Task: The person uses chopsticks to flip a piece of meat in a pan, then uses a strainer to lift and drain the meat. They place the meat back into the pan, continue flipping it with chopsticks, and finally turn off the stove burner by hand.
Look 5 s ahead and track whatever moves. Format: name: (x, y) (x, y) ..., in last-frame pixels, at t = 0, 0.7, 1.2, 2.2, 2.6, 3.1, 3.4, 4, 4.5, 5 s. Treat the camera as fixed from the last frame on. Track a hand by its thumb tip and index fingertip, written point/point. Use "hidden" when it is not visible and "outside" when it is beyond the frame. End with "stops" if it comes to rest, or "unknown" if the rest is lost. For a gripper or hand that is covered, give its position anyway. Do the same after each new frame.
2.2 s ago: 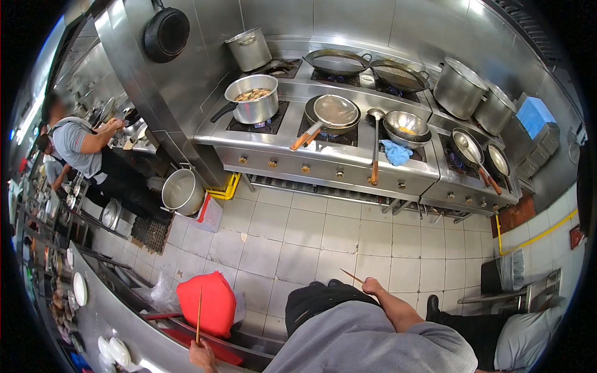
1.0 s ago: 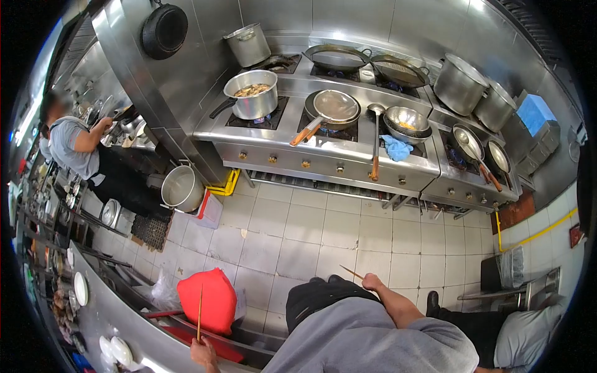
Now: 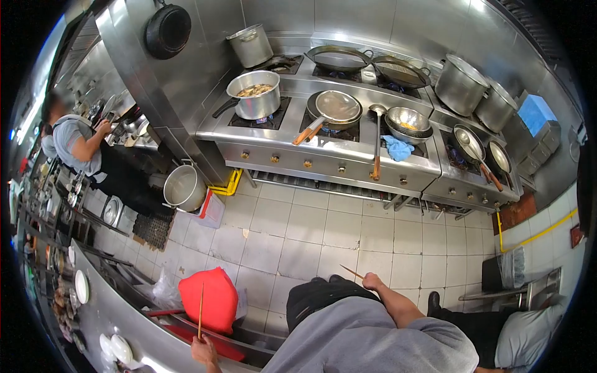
long wooden chopstick: (355, 273) (351, 275) (350, 269) (336, 277) (345, 276) (359, 284) (359, 283) (359, 284) stops
right hand: (363, 279)/(366, 280) (362, 280)/(362, 280) (361, 275)/(363, 276) (344, 285)/(345, 287) (352, 285)/(353, 286) (368, 290)/(368, 292) (368, 289)/(368, 291) (370, 290)/(370, 291) stops

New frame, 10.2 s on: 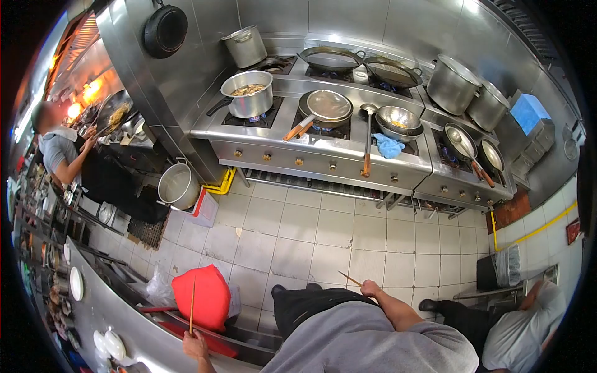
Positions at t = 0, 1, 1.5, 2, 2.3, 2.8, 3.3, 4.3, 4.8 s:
long wooden chopstick: (354, 281) (331, 216) (308, 176) (308, 178) (305, 173) stops
right hand: (363, 285)/(364, 287) (337, 225)/(338, 228) (312, 186)/(315, 186) (309, 185)/(312, 187) (310, 182)/(312, 184) (307, 181)/(310, 183) (310, 187)/(310, 190) (309, 184)/(313, 182) (308, 184)/(313, 184)

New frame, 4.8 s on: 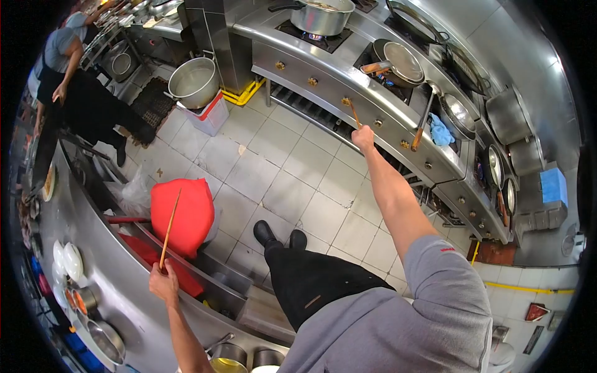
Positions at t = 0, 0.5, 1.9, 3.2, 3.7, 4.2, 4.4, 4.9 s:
long wooden chopstick: (169, 230) (170, 230) (400, 236) (386, 239) (368, 203) (409, 83) (392, 59) (416, 76)
long wooden chopstick: (355, 115) (358, 112) (386, 264) (388, 237) (378, 203) (411, 84) (394, 61) (418, 77)
left hand: (165, 259)/(163, 269) (165, 259)/(163, 269) (381, 238)/(376, 242) (388, 252)/(383, 257) (353, 234)/(348, 241) (339, 101)/(336, 106) (361, 66)/(357, 66) (374, 74)/(363, 74)
right hand: (355, 129)/(359, 131) (367, 133)/(367, 132) (371, 280)/(363, 281) (382, 247)/(377, 247) (368, 228)/(364, 230) (381, 100)/(381, 111) (376, 67)/(379, 79) (401, 95)/(404, 98)

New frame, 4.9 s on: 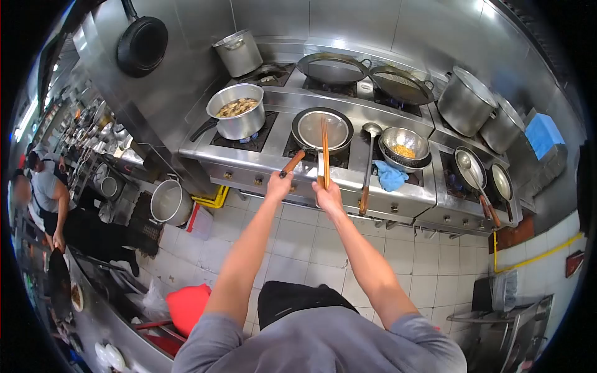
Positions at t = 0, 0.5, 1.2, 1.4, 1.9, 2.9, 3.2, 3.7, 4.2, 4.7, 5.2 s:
long wooden chopstick: (325, 154) (341, 151) (333, 158) (332, 159) (332, 159) (334, 152) (345, 150) (336, 150) (337, 153) (321, 163) (344, 154)
long wooden chopstick: (327, 154) (344, 152) (336, 157) (335, 159) (335, 158) (336, 152) (346, 149) (338, 150) (338, 151) (322, 161) (347, 154)
round mesh strainer with handle: (323, 129) (326, 131) (322, 132) (322, 132) (322, 130) (341, 115) (343, 110) (340, 123) (338, 117) (327, 117) (327, 128)
piece of meat: hidden (310, 124) (304, 131) (307, 131) (308, 128) (318, 129) (321, 133) (318, 133) stops
left hand: (288, 170)/(281, 173) (313, 164)/(313, 178) (311, 167)/(310, 178) (306, 167)/(306, 178) (306, 166)/(306, 177) (301, 163)/(301, 172) (302, 167)/(301, 176) (303, 171)/(301, 179) (301, 162)/(299, 171) (302, 159)/(299, 169) (303, 165)/(305, 171)
right hand: (315, 183)/(321, 183) (331, 179)/(334, 176) (328, 189)/(333, 178) (331, 190)/(334, 181) (335, 187)/(337, 183) (355, 183)/(358, 160) (368, 175)/(369, 154) (363, 182)/(364, 161) (359, 186)/(362, 163) (348, 193)/(349, 168) (339, 181)/(341, 174)

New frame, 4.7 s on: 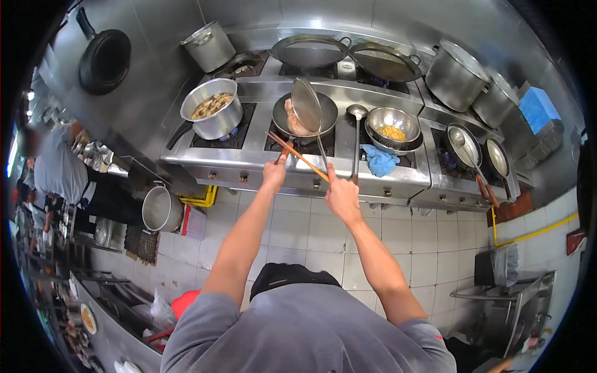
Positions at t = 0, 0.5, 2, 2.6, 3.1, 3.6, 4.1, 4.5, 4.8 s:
long wooden chopstick: (301, 159) (327, 146) (316, 148) (326, 143) (308, 160) (310, 145) (312, 151) (345, 130) (364, 125)
long wooden chopstick: (303, 157) (330, 145) (320, 147) (329, 142) (309, 158) (313, 143) (314, 149) (347, 128) (366, 123)
round mesh strainer with handle: (306, 105) (309, 117) (300, 125) (312, 110) (289, 124) (289, 112) (289, 114) (327, 109) (329, 117)
dark frying pan with wooden handle: (304, 116) (305, 118) (292, 124) (306, 121) (306, 123) (302, 127) (306, 129) stops
piece of meat: (296, 117) (296, 117) (296, 117) (296, 117) (296, 117) (301, 130) stops
left hand: (283, 154)/(281, 163) (284, 161)/(287, 166) (273, 194)/(265, 187) (294, 160)/(290, 174) (289, 160)/(292, 172) (292, 159)/(294, 171) (290, 159)/(291, 172) (290, 164)/(291, 176) (290, 164)/(291, 175)
right hand: (334, 188)/(332, 161) (323, 175)/(326, 166) (314, 178)/(317, 183) (338, 176)/(342, 174) (345, 185)/(338, 164) (350, 170)/(341, 146) (352, 178)/(343, 155) (367, 154)/(363, 138) (371, 157)/(368, 142)

